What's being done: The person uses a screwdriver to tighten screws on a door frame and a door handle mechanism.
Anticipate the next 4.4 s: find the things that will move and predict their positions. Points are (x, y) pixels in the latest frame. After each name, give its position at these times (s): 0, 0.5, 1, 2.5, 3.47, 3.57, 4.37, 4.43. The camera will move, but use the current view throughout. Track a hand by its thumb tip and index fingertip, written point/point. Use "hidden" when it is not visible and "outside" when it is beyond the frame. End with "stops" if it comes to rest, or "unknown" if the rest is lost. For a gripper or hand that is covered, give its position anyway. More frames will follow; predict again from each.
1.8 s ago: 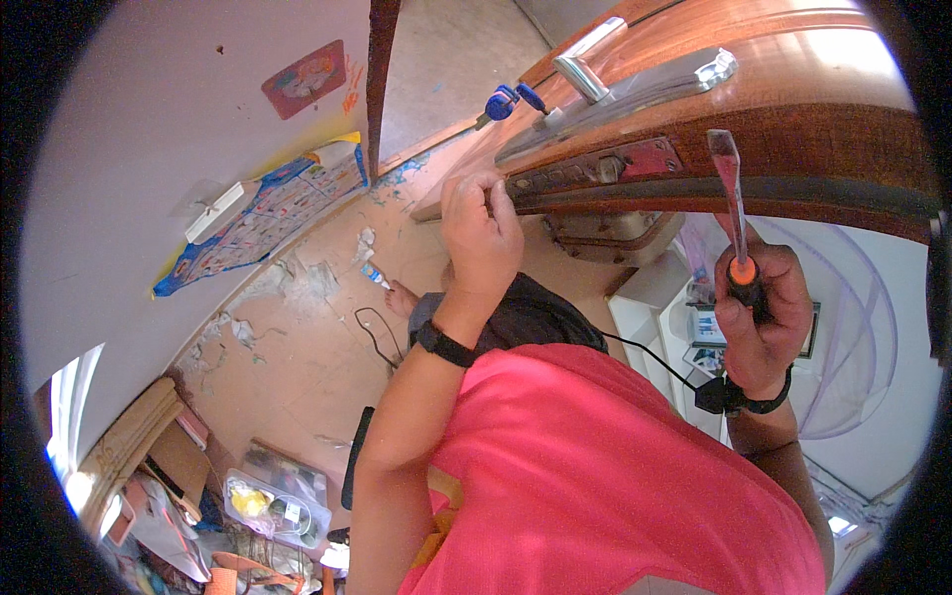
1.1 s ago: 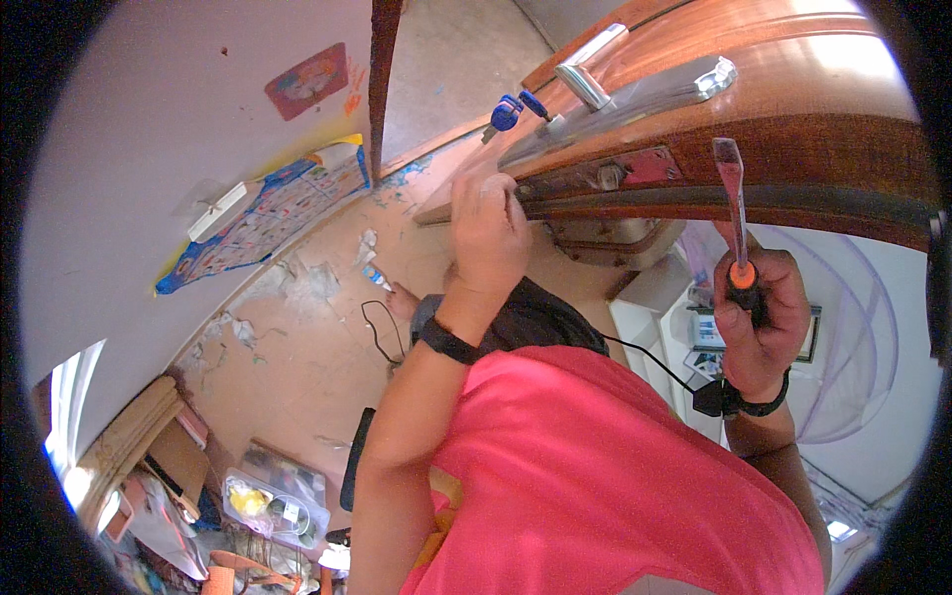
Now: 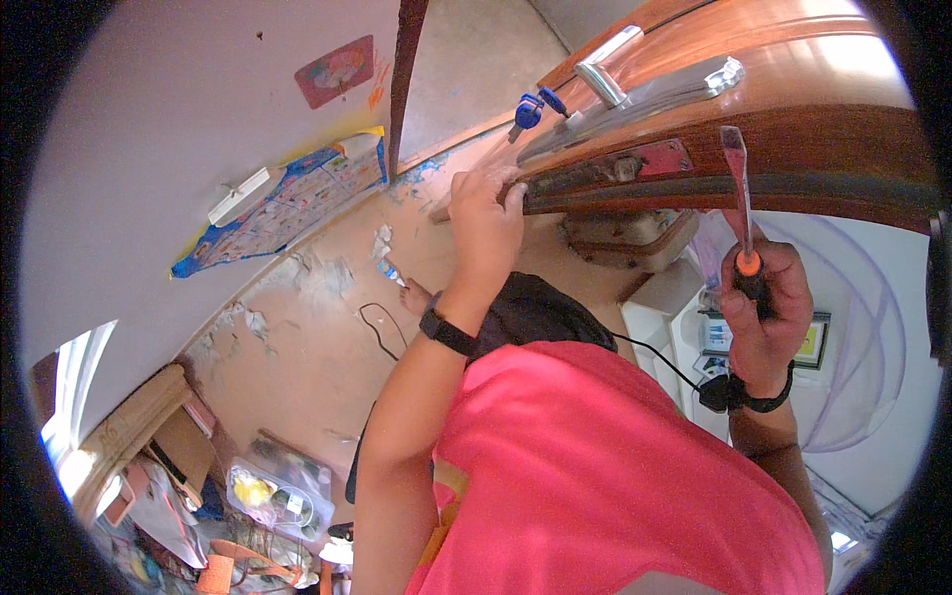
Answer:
flathead screwdriver with black and orange handle: (745, 241) (745, 238) (749, 240) (769, 245) (760, 276) (761, 277) (749, 265) (747, 267)
brown wooden door with silver lever handle: (721, 126) (719, 131) (718, 134) (704, 128) (733, 170) (735, 170) (736, 160) (736, 159)
left hand: (522, 188)/(516, 170) (529, 189)/(526, 182) (490, 148)/(483, 153) (534, 184)/(537, 171) (573, 227)/(576, 215) (574, 227)/(577, 214) (610, 209)/(623, 195) (609, 209)/(622, 194)
right hand: (723, 299)/(738, 256) (728, 292)/(744, 256) (725, 301)/(743, 254) (747, 289)/(761, 270) (738, 321)/(754, 293) (737, 321)/(753, 293) (731, 311)/(747, 282) (731, 311)/(747, 282)

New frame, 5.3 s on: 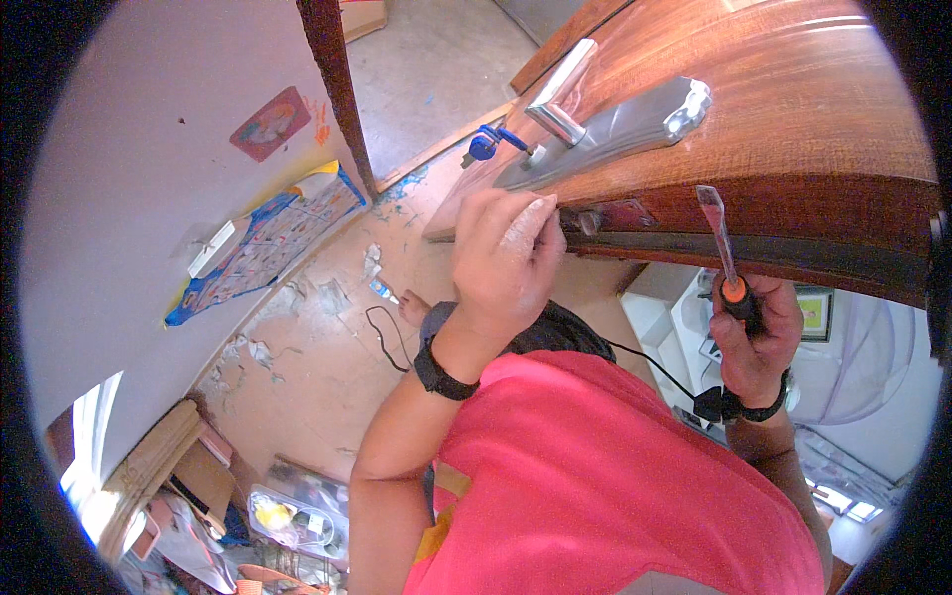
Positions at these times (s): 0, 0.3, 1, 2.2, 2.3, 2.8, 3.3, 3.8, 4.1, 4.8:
flathead screwdriver with black and orange handle: (729, 272) (730, 271) (732, 263) (692, 267) (700, 272) (705, 287) (716, 230) (707, 191) (694, 186) (686, 181)
brown wooden door with silver lever handle: (707, 156) (705, 155) (705, 147) (758, 106) (756, 96) outside outside outside outside outside
left hand: (550, 217)/(555, 200) (548, 225)/(556, 204) (497, 194)/(494, 185) (526, 175)/(532, 163) (515, 168)/(519, 157) (452, 143)/(450, 133) (458, 193)/(443, 177) (430, 218)/(421, 219) (424, 208)/(417, 204) (533, 169)/(520, 140)
right hand: (709, 324)/(729, 279) (706, 323)/(729, 279) (706, 319)/(729, 275) (689, 325)/(704, 281) (692, 331)/(707, 289) (697, 338)/(707, 300) (718, 270)/(722, 245) (714, 226)/(714, 204) (705, 222)/(700, 200) (697, 211)/(691, 188)

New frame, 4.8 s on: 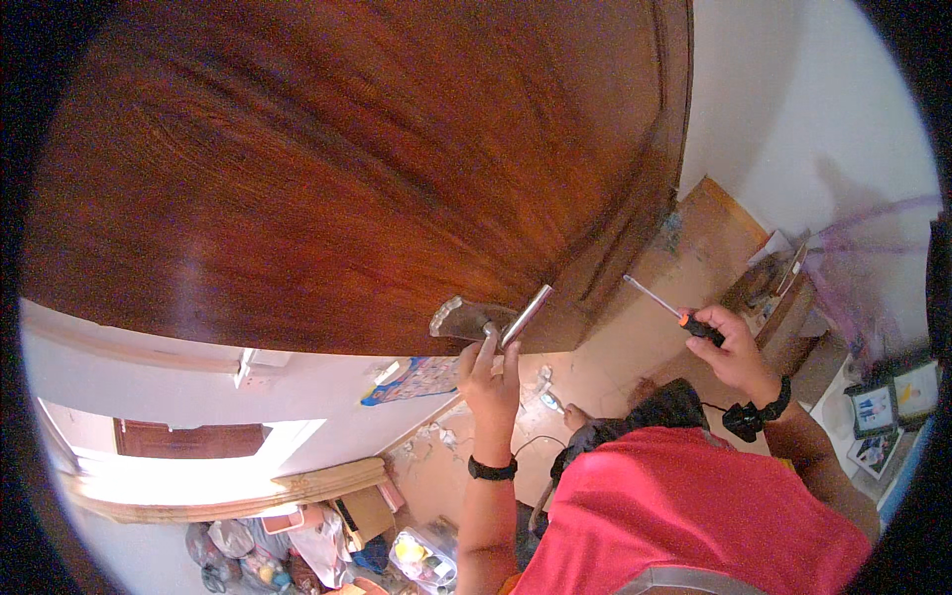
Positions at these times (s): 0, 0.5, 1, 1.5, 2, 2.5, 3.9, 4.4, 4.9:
flathead screwdriver with black and orange handle: (677, 315) (653, 302) (658, 296) (657, 318) (675, 336) (655, 340) (529, 255) (521, 249) (517, 240)
brown wooden door with silver lever handle: (394, 186) (341, 11) outside outside (428, 119) (413, 232) (389, 336) (414, 341) (422, 344)
left hand: (509, 347)/(493, 335) (510, 329)/(495, 321) (486, 328)/(471, 318) (474, 322)/(458, 314) (511, 315)/(468, 282) (531, 311)/(467, 281) (472, 488)/(467, 481) (468, 493)/(463, 486) (464, 492)/(460, 486)
right hand: (691, 342)/(689, 319) (666, 331)/(662, 311) (670, 324)/(670, 305) (669, 343)/(666, 325) (685, 353)/(678, 337) (670, 360)/(669, 341) (538, 260)/(514, 231) (538, 258)/(515, 227) (533, 251)/(512, 220)

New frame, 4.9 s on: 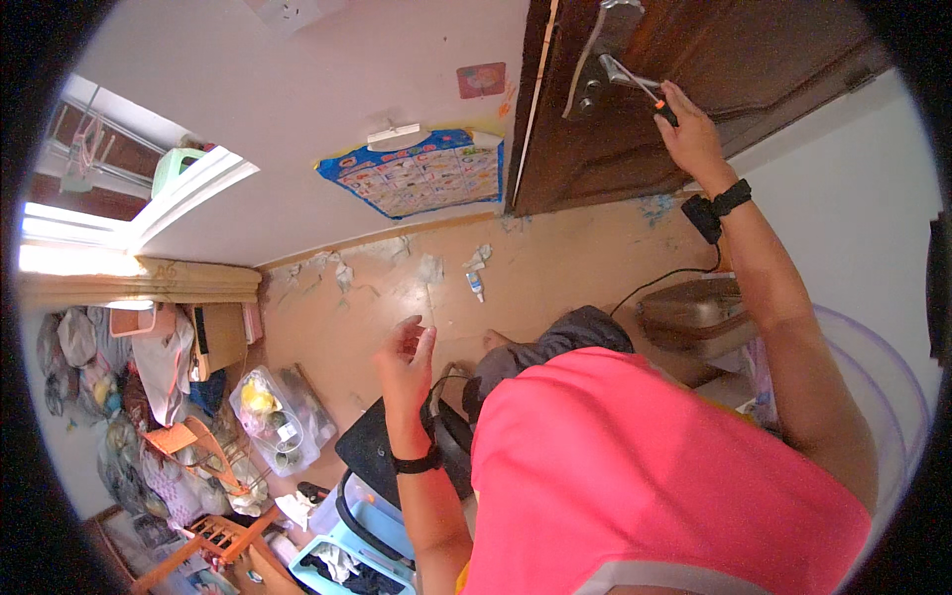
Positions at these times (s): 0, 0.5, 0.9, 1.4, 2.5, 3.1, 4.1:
flathead screwdriver with black and orange handle: (653, 98) (654, 86) (654, 86) (663, 81) (550, 150) (423, 429) hidden
brown wooden door with silver lever handle: (677, 82) (634, 79) (619, 82) (606, 82) (686, 220) (686, 220) hidden
left hand: (429, 331)/(419, 322) (442, 333)/(430, 322) (444, 331)/(433, 321) (460, 318)/(447, 307) (563, 424)/(551, 425) (640, 515)/(641, 514) (629, 570)/(624, 563)
right hand: (659, 117)/(663, 82) (660, 104)/(661, 72) (661, 102)/(664, 72) (665, 99)/(667, 70) (556, 169)/(548, 160) (440, 431)/(429, 416) (544, 541)/(538, 533)

